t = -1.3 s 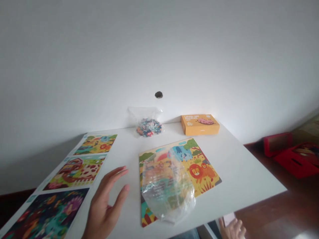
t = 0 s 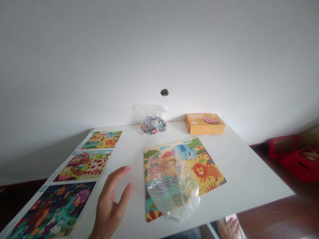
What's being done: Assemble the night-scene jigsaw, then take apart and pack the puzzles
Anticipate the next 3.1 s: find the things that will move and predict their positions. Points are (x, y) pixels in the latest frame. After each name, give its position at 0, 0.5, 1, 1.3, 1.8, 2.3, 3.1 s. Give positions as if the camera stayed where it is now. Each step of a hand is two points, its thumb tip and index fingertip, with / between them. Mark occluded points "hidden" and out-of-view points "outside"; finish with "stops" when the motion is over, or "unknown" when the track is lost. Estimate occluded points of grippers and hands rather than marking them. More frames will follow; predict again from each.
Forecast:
empty clear plastic bag: (172, 185) (172, 185) (173, 184) (170, 163) (151, 147) (113, 141) (110, 139)
safari animal jigsaw puzzle: (181, 175) (181, 175) (181, 175) (181, 175) (181, 175) (181, 175) (175, 187)
left hand: (130, 184)/(128, 170) (127, 184)/(125, 169) (151, 190)/(165, 183) (152, 168)/(155, 166) (134, 151)/(133, 147) (95, 148)/(84, 147) (147, 163)/(146, 154)

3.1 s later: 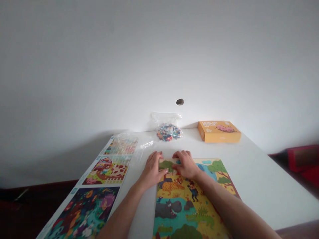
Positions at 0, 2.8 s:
left hand: (165, 169)/(164, 160) (170, 168)/(168, 168)

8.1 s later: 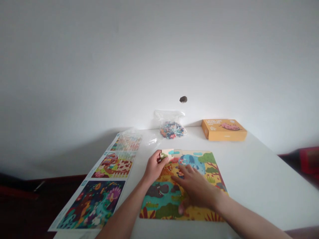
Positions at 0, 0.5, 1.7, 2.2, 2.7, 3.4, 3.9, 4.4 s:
stack of safari jigsaw pieces: (163, 157) (165, 154) (169, 158) (169, 159) (171, 161) (172, 159) (169, 163) (166, 162)
green tree jigsaw piece: (207, 158) (207, 158) (207, 158) (207, 158) (207, 158) (200, 155) (197, 154) hidden
left hand: (169, 157)/(166, 158) (167, 156)/(165, 154) (169, 157)/(170, 152) (169, 159)/(170, 153) (173, 163)/(174, 154) (170, 160)/(169, 151) (170, 160)/(171, 154) (169, 159)/(168, 151)
right hand: (176, 202)/(173, 174) (182, 154)/(183, 150) (191, 151)/(189, 149) (190, 151)/(187, 151) (188, 162)/(179, 151) (199, 151)/(207, 148) (195, 144)/(198, 151) (179, 158)/(178, 154)

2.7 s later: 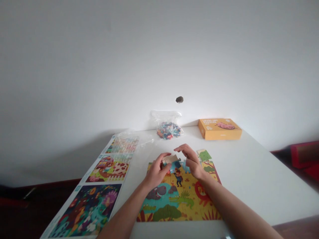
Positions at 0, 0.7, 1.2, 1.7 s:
green tree jigsaw piece: (204, 155) (197, 155) (194, 154) hidden
right hand: (186, 163)/(176, 152) (196, 151)/(204, 147) (192, 144)/(195, 151) (177, 158)/(175, 155)

